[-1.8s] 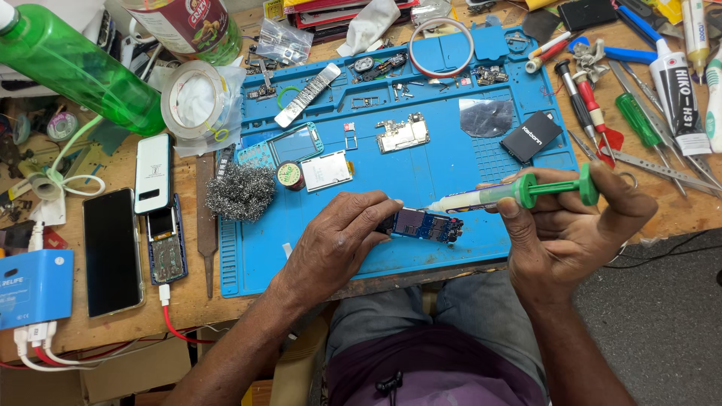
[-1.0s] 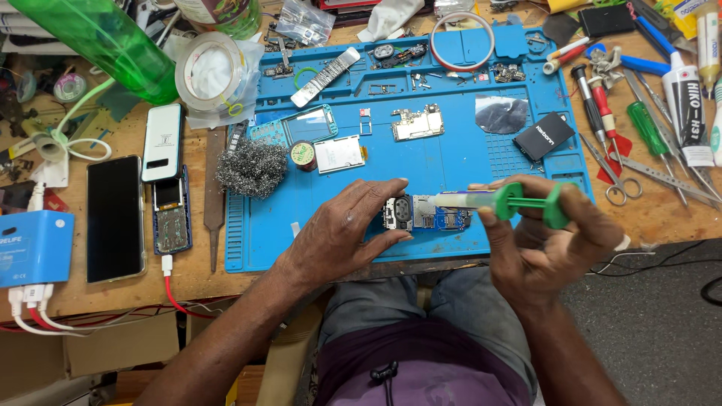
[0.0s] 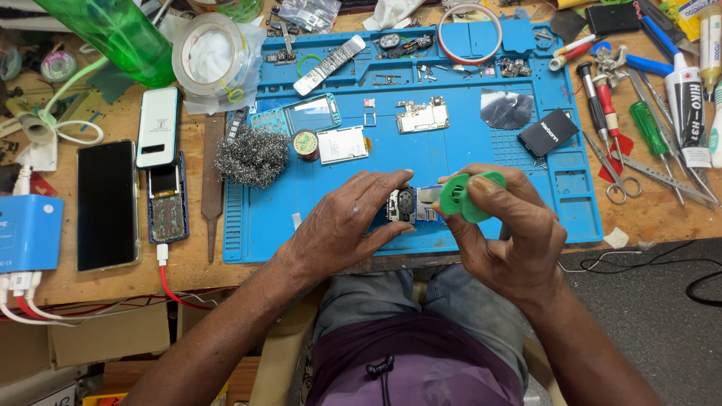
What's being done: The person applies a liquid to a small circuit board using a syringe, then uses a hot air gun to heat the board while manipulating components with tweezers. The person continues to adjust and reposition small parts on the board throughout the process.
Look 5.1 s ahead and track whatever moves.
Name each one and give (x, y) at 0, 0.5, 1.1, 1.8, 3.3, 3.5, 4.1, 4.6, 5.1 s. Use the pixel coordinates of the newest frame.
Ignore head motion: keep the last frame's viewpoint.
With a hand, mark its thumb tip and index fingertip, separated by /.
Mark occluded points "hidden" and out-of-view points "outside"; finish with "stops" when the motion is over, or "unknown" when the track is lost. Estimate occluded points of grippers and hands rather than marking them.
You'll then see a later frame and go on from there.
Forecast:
syringe with green plunger: (460, 197) (453, 198) (452, 206) (472, 209) (489, 195) (488, 194) (491, 189) stops
right hand: (441, 210)/(473, 178) (437, 214)/(469, 180) (434, 225)/(460, 190) (459, 225)/(516, 195) (478, 206)/(545, 180) (477, 206)/(543, 178) (478, 201)/(545, 175) (477, 199)/(544, 174) (477, 203)/(545, 181)

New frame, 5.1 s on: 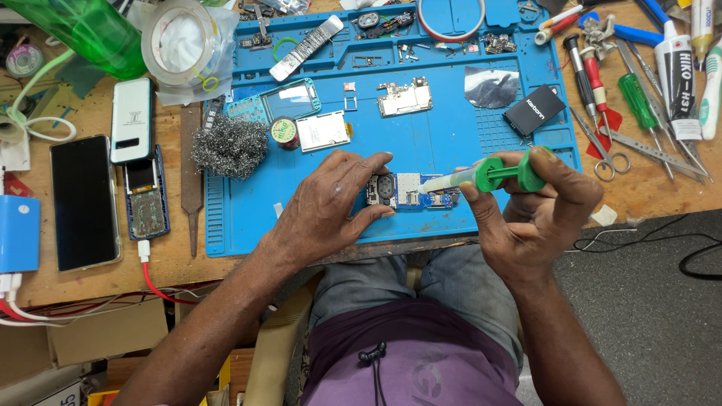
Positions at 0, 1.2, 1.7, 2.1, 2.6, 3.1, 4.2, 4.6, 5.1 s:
syringe with green plunger: (482, 176) (479, 185) (481, 187) (491, 187) (489, 188) (492, 183) (583, 77) stops
left hand: (391, 218)/(389, 154) (391, 218)/(389, 154) (391, 220)/(389, 156) (390, 219)/(390, 155) (390, 220)/(389, 156) (391, 219)/(389, 155) (375, 218)/(380, 154) (427, 207)/(455, 117) (474, 178)/(534, 89)
right hand: (466, 187)/(535, 163) (460, 200)/(530, 176) (463, 201)/(534, 178) (475, 197)/(548, 179) (472, 200)/(544, 183) (479, 193)/(551, 175) outside outside outside

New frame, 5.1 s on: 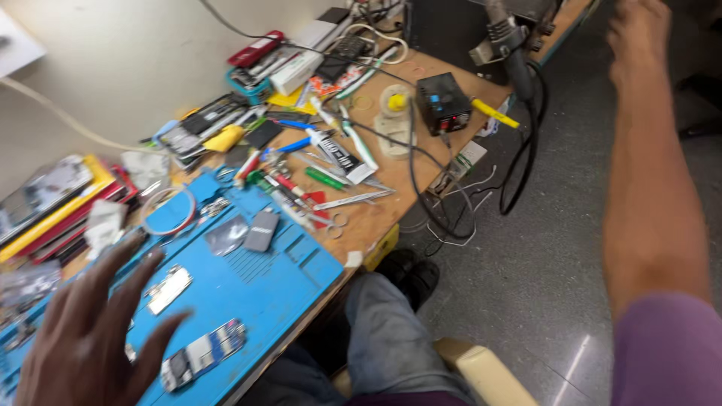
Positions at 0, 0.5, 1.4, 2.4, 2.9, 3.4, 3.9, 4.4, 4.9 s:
black hot air gun: (511, 51) (511, 51) hidden (408, 279) (360, 215) (274, 211) (274, 229) (298, 230) (297, 229)
left hand: (177, 323)/(152, 259) (92, 360)/(90, 336) outside/(147, 397) (367, 370)/(392, 352) outside/(116, 363) (159, 401)/(122, 357) (120, 305)/(116, 303) (140, 302)/(139, 299) (141, 300)/(141, 295)
right hand: (598, 40)/(597, 42) (532, 51)/(534, 54) (376, 147)/(379, 125) (308, 311)/(314, 276) (263, 284)/(276, 244) (147, 300)/(161, 249) (152, 295)/(166, 248) (166, 288)/(174, 240) (164, 288)/(175, 244)

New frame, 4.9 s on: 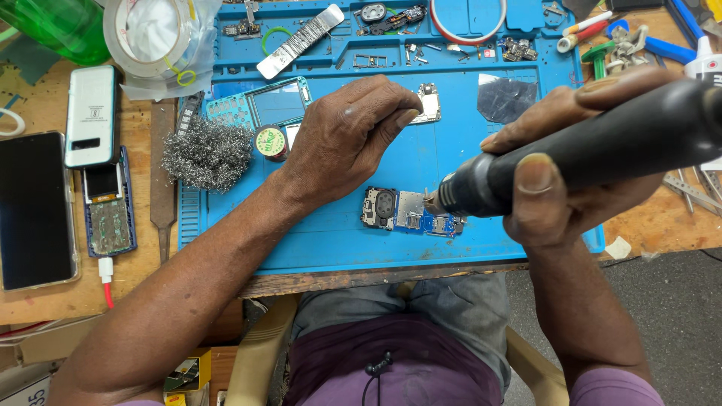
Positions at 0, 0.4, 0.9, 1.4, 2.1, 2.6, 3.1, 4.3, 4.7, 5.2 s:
small blue phone circuit board: (413, 212) (413, 212) (413, 212) (413, 212) (404, 208) (399, 211) (403, 212) (395, 202) (397, 193) (405, 189)
black hot air gun: (581, 151) (575, 150) (554, 158) (574, 156) (576, 163) (493, 69) (559, 59) (592, 93) (580, 91) (598, 79)
left hand: (416, 117)/(415, 109) (418, 118)/(415, 110) (418, 118)/(415, 110) (390, 198)/(386, 168) (371, 187)/(412, 153) outside (364, 186)/(406, 135) (373, 181)/(404, 144) (378, 174)/(406, 133) (383, 152)/(410, 130)
right hand: (524, 155)/(592, 101) (513, 153)/(583, 101) (501, 160)/(579, 106) (510, 157)/(582, 107) (518, 168)/(591, 112) (468, 44)/outside (554, 42)/outside (577, 91)/(611, 27) (553, 97)/(602, 31) (557, 83)/(602, 29)

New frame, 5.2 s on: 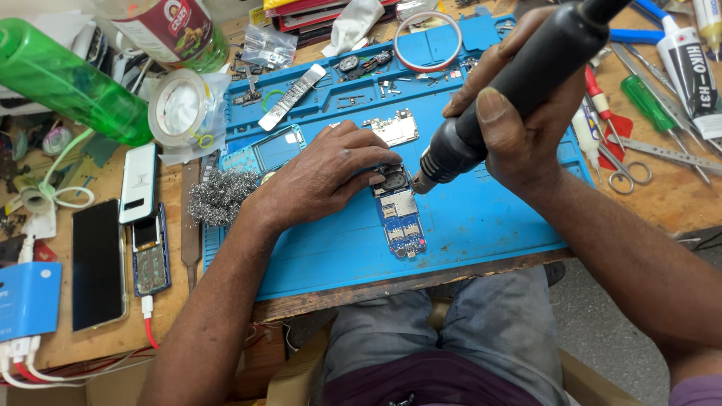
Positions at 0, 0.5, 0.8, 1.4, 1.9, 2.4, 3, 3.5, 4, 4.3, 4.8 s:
small blue phone circuit board: (398, 209) (397, 208) (397, 209) (393, 212) (389, 216) (399, 216) (405, 232) stops
black hot air gun: (513, 92) (514, 90) (513, 92) (512, 113) (546, 144) (530, 149) (559, 162) (548, 194) (595, 185) (577, 186) (552, 183)
left hand: (379, 184)/(398, 163) (381, 177)/(398, 161) (378, 177)/(399, 162) (377, 177)/(397, 164) (376, 181)/(395, 166) (381, 172)/(401, 157) (336, 115)/(318, 55) outside outside outside (252, 104)/outside
right hand: (481, 100)/(506, 60) (483, 95)/(510, 57) (483, 101)/(509, 59) (481, 128)/(504, 76) (533, 137)/(555, 92) (520, 154)/(553, 105) (549, 168)/(582, 121) (555, 182)/(605, 120) (576, 184)/(622, 122) (567, 188)/(609, 138) (542, 187)/(588, 135)

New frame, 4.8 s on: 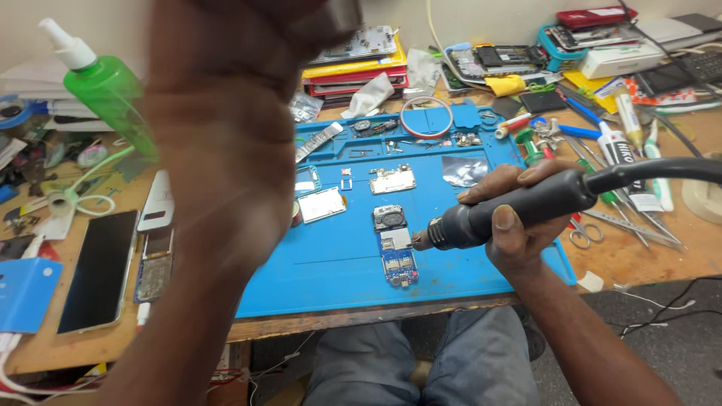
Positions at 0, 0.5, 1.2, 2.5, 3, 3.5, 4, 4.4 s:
black hot air gun: (508, 212) (482, 230) (482, 215) (455, 214) (452, 206) (443, 187) (440, 177) (442, 167)
left hand: (322, 113)/(298, 38) (362, 251)/(401, 192) (363, 250)/(375, 213) (359, 259)/(374, 213) (356, 256)/(371, 205) stops
right hand: (500, 211)/(530, 181) (451, 236)/(497, 191) (459, 218)/(503, 182) (432, 221)/(470, 178) (430, 207)/(466, 171) (417, 188)/(446, 154) (414, 176)/(442, 147) (418, 168)/(446, 136)

